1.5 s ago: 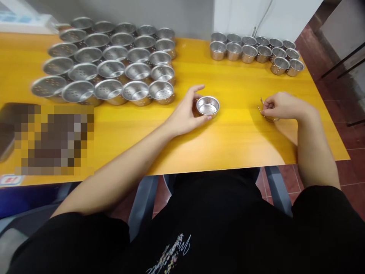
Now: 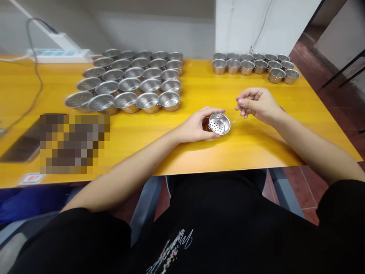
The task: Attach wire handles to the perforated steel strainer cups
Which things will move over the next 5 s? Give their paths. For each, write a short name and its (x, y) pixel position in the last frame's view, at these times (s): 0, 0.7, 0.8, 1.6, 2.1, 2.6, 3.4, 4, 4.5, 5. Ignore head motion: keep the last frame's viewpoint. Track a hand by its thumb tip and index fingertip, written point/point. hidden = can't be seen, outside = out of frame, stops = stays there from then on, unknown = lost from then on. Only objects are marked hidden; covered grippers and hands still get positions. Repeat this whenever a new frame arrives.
perforated steel strainer cup: (218, 124) (214, 120) (214, 119) (213, 120) (214, 122) (215, 124) (216, 122) (216, 119) (216, 119) (212, 118)
curved wire handle: (237, 115) (229, 119) (229, 118) (227, 119) (226, 122) (224, 124) hidden hidden hidden hidden
left hand: (220, 139)/(225, 112) (218, 136)/(222, 109) (218, 136)/(222, 108) (221, 139)/(225, 107) (222, 141)/(226, 110) (222, 143)/(225, 116) (228, 142)/(226, 117) (222, 133)/(225, 113) (223, 124)/(223, 114) (224, 123)/(220, 111)
right hand: (234, 102)/(240, 97) (230, 104)/(233, 111) (229, 107)/(231, 116) (227, 115)/(229, 123) (224, 121)/(231, 129) (218, 127)/(234, 133) (217, 124)/(231, 133) (217, 127)/(223, 130) (216, 126)/(223, 131) (216, 126)/(218, 132)

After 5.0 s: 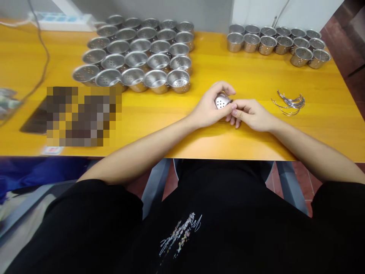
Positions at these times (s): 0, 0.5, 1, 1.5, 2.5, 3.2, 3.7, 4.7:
left hand: (236, 110)/(232, 96) (234, 128)/(232, 102) (234, 120)/(232, 98) (233, 113)/(231, 98) (232, 116)/(229, 98) (234, 116)/(231, 101) (235, 111)/(232, 101) (229, 114)/(231, 94)
right hand: (228, 112)/(228, 119) (229, 112)/(229, 119) (232, 110)/(231, 122) (226, 115)/(225, 127) (222, 118)/(225, 127) (222, 118)/(226, 126) (227, 114)/(231, 121) (226, 113)/(232, 122)

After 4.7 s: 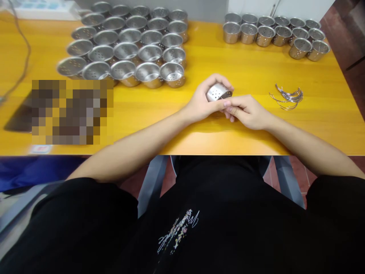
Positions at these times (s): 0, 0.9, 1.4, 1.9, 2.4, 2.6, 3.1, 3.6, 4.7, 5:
curved wire handle: hidden hidden hidden hidden hidden hidden hidden hidden (223, 94) (227, 106)
left hand: (226, 109)/(227, 88) (226, 110)/(227, 90) (228, 110)/(227, 92) (230, 116)/(229, 94) (231, 119)/(233, 92) (232, 116)/(232, 95) (233, 116)/(231, 95) (233, 113)/(232, 94) (229, 104)/(225, 79) (227, 106)/(227, 82)
right hand: (222, 108)/(229, 118) (221, 110)/(220, 119) (220, 111)/(221, 119) (224, 112)/(228, 116) (227, 97)/(223, 102) (225, 96)/(222, 103) (225, 97)/(223, 105) (225, 97)/(222, 105) (226, 104)/(223, 107) (225, 112)/(225, 116)

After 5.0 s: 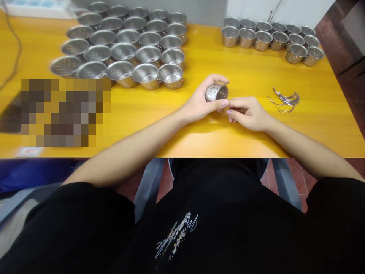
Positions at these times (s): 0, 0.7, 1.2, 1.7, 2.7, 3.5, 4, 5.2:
curved wire handle: (226, 108) (224, 102) (227, 96) (223, 99) (223, 107) (223, 106) (224, 106) (218, 106)
left hand: (225, 109)/(226, 85) (227, 100)/(225, 85) (225, 97)/(223, 83) (227, 99)/(223, 84) (225, 102)/(227, 88) (224, 99)/(227, 89) (225, 98)/(227, 88) (219, 104)/(223, 84)
right hand: (224, 115)/(223, 118) (226, 110)/(220, 107) (227, 111)/(219, 107) (222, 110)/(222, 105) (220, 115)/(216, 115) (228, 114)/(219, 109) (230, 111)/(223, 109) (226, 117)/(213, 112)

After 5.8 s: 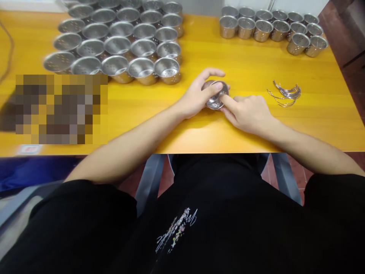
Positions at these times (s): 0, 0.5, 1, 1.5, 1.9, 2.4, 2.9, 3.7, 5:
perforated steel strainer cup: (216, 94) (217, 99) (217, 95) (216, 98) (216, 95) (228, 74) (239, 66) (270, 59) (281, 41)
left hand: (222, 85)/(222, 78) (221, 76)/(225, 88) (223, 74)/(224, 85) (227, 91)/(224, 85) (226, 82)/(224, 82) (227, 79)/(225, 75) (227, 90)/(222, 74) (226, 97)/(224, 79) (185, 73)/(178, 54)
right hand: (225, 107)/(221, 98) (220, 112)/(220, 99) (226, 110)/(218, 105) (228, 102)/(220, 99) (224, 109)/(218, 101) (231, 88)/(229, 88) (242, 71)/(238, 78) (246, 76)/(249, 69) (243, 86)/(241, 88)

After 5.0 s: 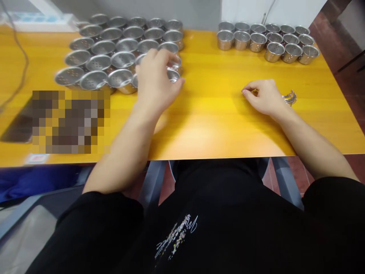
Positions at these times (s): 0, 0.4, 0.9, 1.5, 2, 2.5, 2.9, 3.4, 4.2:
perforated steel strainer cup: (171, 78) (194, 86) (210, 99) (211, 100) (214, 101) (221, 89) (217, 92) stops
curved wire handle: hidden hidden hidden hidden (266, 83) (239, 79) (232, 92) (227, 90) (233, 89)
left hand: (185, 82)/(178, 65) (199, 96)/(203, 84) (213, 119)/(213, 68) (217, 119)/(217, 77) (223, 119)/(222, 81) (229, 111)/(229, 67) (226, 114)/(226, 76) (227, 112)/(225, 76) (224, 111)/(227, 76)
right hand: (240, 92)/(239, 94) (242, 91)/(239, 93) (265, 73)/(265, 74) (262, 100)/(263, 100) (270, 76)/(267, 75) (229, 61)/(232, 71) (220, 73)/(227, 77) (221, 90)/(227, 81) (232, 93)/(231, 91)

